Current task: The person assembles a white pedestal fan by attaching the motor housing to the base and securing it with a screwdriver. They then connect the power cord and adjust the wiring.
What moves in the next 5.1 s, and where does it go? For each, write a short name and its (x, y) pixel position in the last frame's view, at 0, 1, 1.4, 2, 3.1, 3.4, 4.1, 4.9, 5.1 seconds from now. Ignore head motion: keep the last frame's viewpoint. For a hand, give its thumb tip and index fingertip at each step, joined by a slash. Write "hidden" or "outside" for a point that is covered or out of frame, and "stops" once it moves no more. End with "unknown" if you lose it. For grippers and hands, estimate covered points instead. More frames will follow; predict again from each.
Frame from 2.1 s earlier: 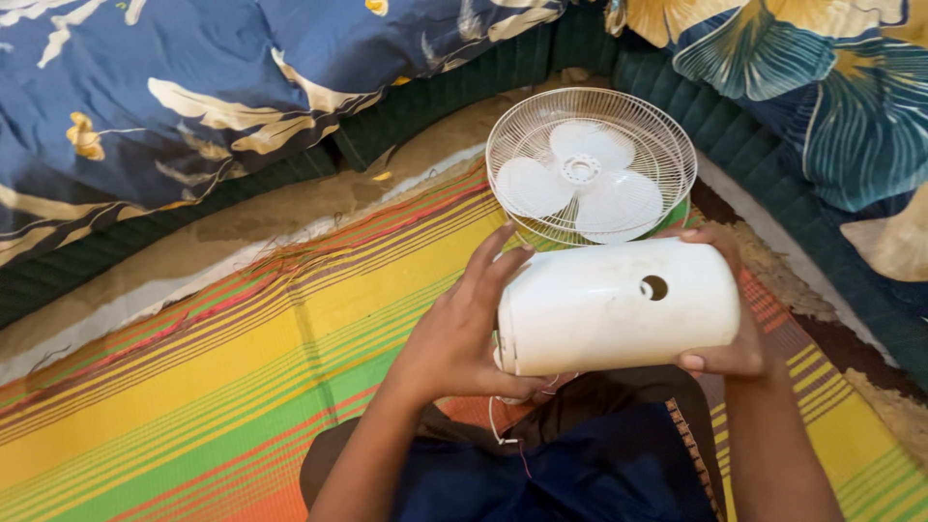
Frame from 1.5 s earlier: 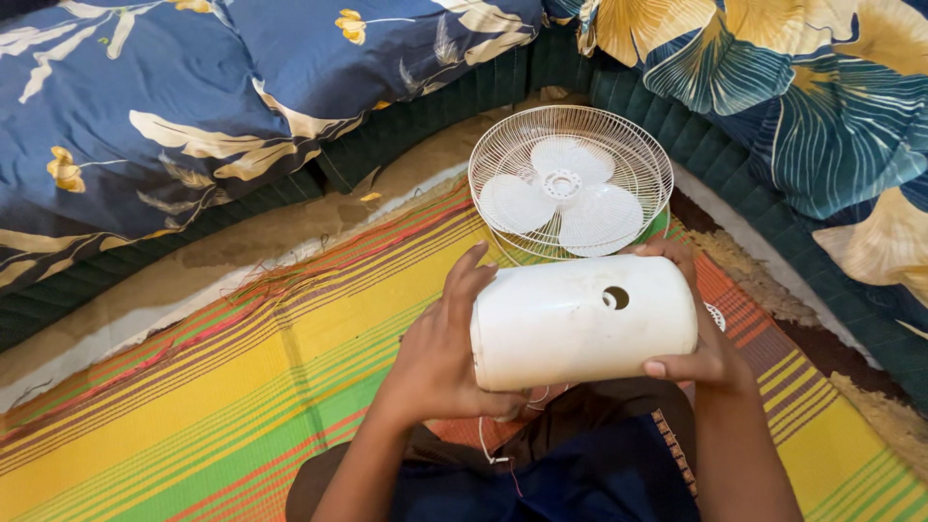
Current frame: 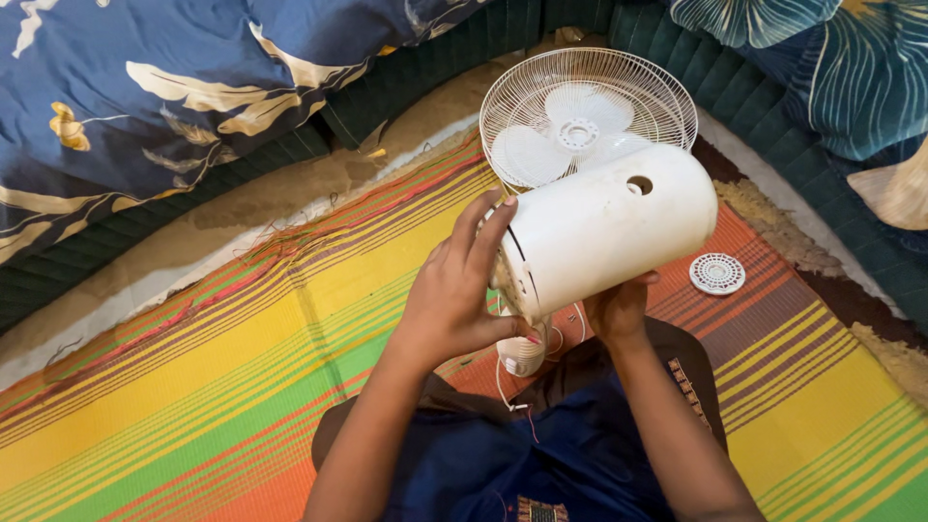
white fan body with motor housing: (597, 239) (586, 248) (601, 253) (589, 292) (560, 293) (562, 288) (500, 355) (485, 364) (490, 370)
left hand: (529, 335)/(508, 203) (531, 347)/(460, 209) (541, 351)/(481, 216) (519, 389)/(458, 236) (425, 272)/(471, 188) (468, 258)/(454, 187) (397, 273)/(407, 270) (416, 318)/(396, 281) (436, 334)/(426, 307)
right hand: (652, 264)/(608, 236) (695, 234)/(646, 181) (715, 238)/(670, 191) (696, 301)/(656, 226) (669, 344)/(626, 269) (718, 334)/(649, 243) (592, 331)/(513, 256) (497, 259)/(487, 254) (513, 292)/(485, 272)

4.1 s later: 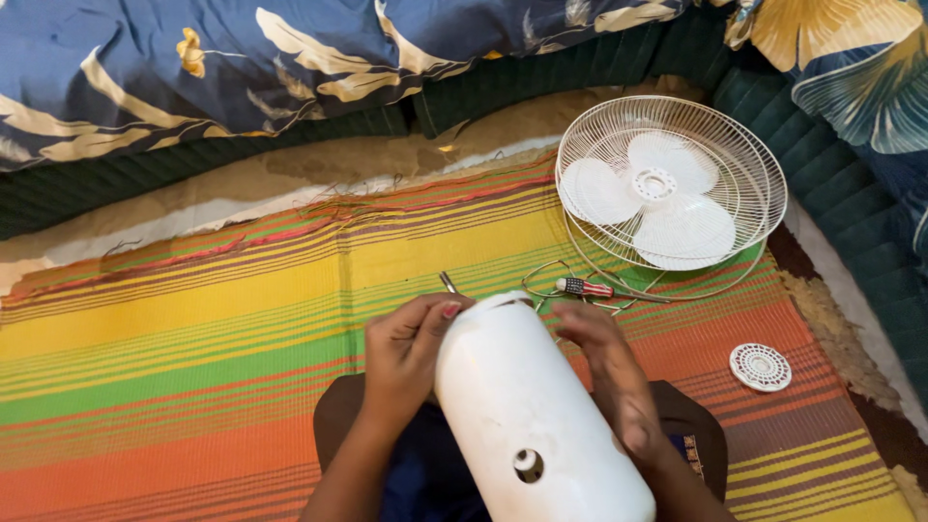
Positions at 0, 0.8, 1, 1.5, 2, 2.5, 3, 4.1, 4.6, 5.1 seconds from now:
white fan body with motor housing: (529, 418) (509, 416) (513, 425) (583, 407) (629, 412) (644, 355) (629, 351) (641, 360) (636, 367) (629, 369)
left hand: (451, 303)/(461, 301) (457, 352)/(447, 309) (471, 373)/(468, 341) (487, 327)/(482, 324) (523, 383)/(497, 333) (533, 411)/(542, 255) (543, 410)/(546, 269) (536, 428)/(541, 278) (550, 435)/(525, 271) (545, 426)/(522, 266)
right hand: (633, 431)/(568, 319) (548, 313)/(539, 304) (558, 356)/(533, 323) (777, 433)/(735, 362) outside/(726, 415) (744, 430)/(716, 318) (557, 384)/(582, 289) (658, 384)/(725, 282) (743, 407)/(711, 334) (716, 409)/(701, 354)

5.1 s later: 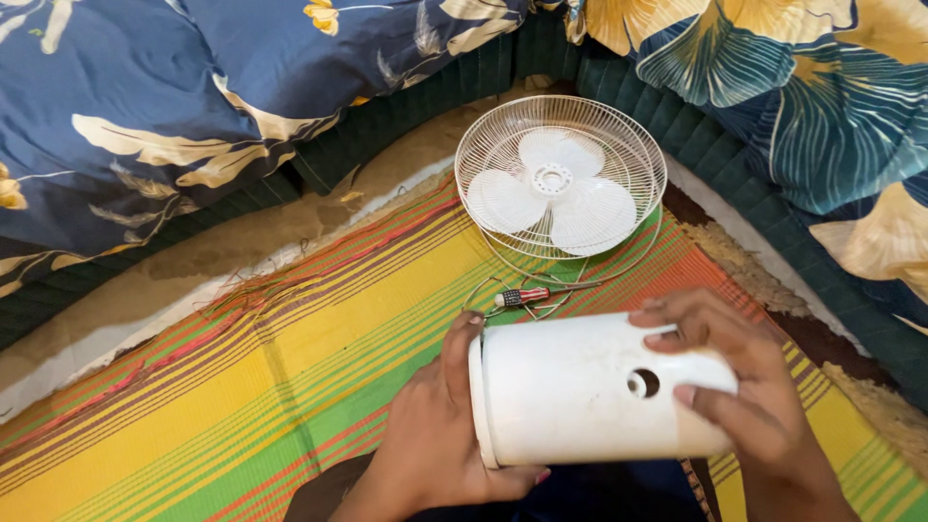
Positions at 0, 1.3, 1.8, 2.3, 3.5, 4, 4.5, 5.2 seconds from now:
white fan body with motor housing: (597, 389) (607, 386) (602, 372) (606, 351) (590, 307) (579, 324) (572, 320) (584, 326)
left hand: (538, 471)/(463, 316) (527, 467)/(478, 309) (522, 451)/(482, 312) (534, 487)/(488, 307) (491, 416)/(466, 363) (488, 412)/(472, 370) (489, 403)/(463, 369) (492, 403)/(467, 355)
right hand: (686, 403)/(655, 351) (720, 426)/(675, 313) (707, 398)/(696, 319) (529, 428)/(536, 404) (547, 343)/(542, 313) (555, 346)/(542, 330) (557, 330)/(528, 324) (572, 327)/(550, 323)

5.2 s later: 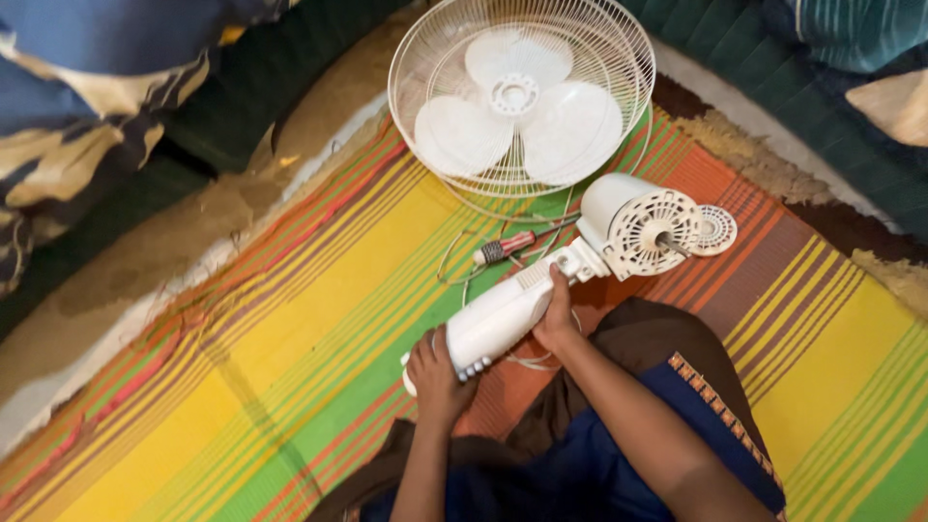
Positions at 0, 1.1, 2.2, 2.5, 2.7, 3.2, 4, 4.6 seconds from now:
white fan body with motor housing: (568, 267) (579, 265) (542, 255) (546, 254) (545, 255) (540, 257) (530, 244) (532, 247)
left hand: (479, 370)/(441, 325) (470, 393)/(438, 334) (467, 403)/(444, 334) (459, 380)/(433, 317) (459, 382)/(437, 318) (459, 374)/(435, 313) (437, 353)/(411, 322) (444, 367)/(408, 326)
right hand: (556, 269)/(530, 268) (553, 279)/(532, 265) (553, 264)/(501, 272) (545, 257)/(511, 266) (535, 261)/(511, 266) (510, 264)/(510, 267) (509, 251)/(510, 275) (552, 248)/(551, 243)

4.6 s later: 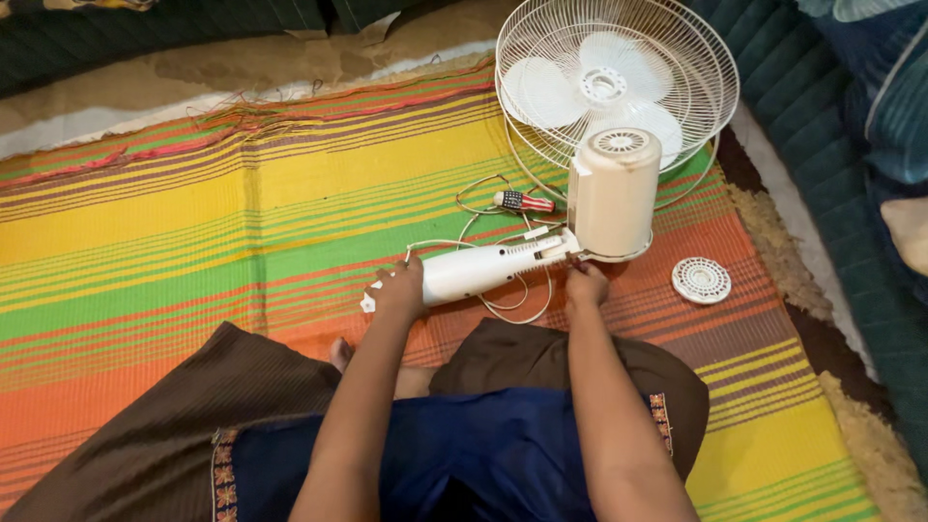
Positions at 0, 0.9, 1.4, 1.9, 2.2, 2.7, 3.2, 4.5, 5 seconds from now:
white fan body with motor housing: (554, 246) (556, 273) (550, 268) (556, 260) (560, 258) (553, 263) stops
left hand: (425, 311)/(412, 261) (472, 324)/(469, 273) (478, 316)/(478, 266) (480, 319)/(478, 267) (479, 322)/(475, 266) (478, 321)/(472, 265) (478, 322)/(478, 270) (449, 332)/(457, 271) (450, 331)/(457, 271)
right hand: (571, 260)/(573, 256) (551, 300)/(555, 301) (528, 294)/(530, 291) (509, 273)/(515, 272) (505, 274)/(514, 270) (556, 282)/(561, 280) (543, 310)/(546, 299) (548, 312)/(553, 306) (547, 312)/(556, 307)

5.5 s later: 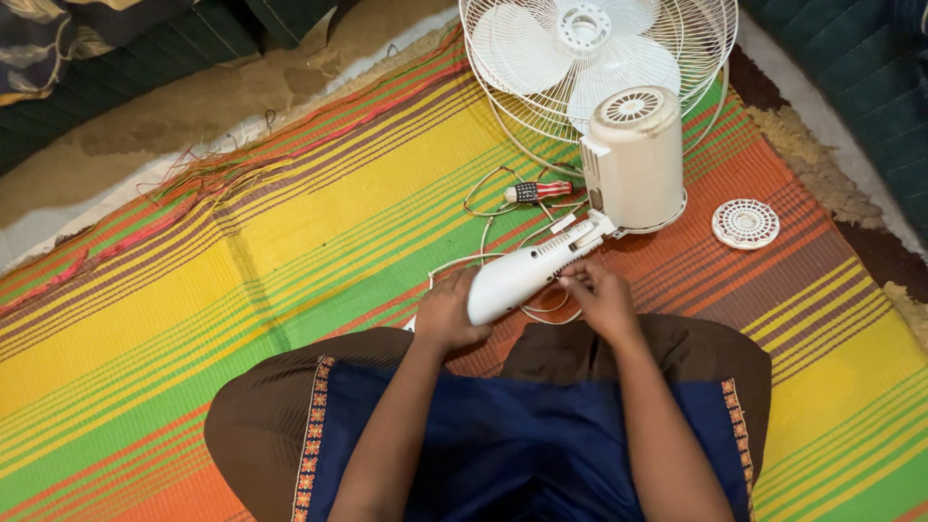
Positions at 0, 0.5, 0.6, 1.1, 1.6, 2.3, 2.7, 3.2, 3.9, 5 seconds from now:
left hand: (485, 330)/(476, 264) (484, 331)/(474, 266) (485, 332)/(475, 266) (484, 330)/(475, 265) (482, 330)/(473, 266) (481, 331)/(472, 266) (482, 331)/(472, 266) (487, 334)/(455, 267) (458, 332)/(424, 288) (396, 319)/(408, 325)
right hand: (563, 280)/(567, 274) (556, 278)/(564, 275) (568, 279)/(576, 274) (565, 283)/(571, 272) (551, 304)/(551, 293) (506, 315)/(508, 308) (507, 316)/(511, 306) (568, 270)/(576, 260) (586, 262)/(586, 257) (406, 332)/(405, 324)

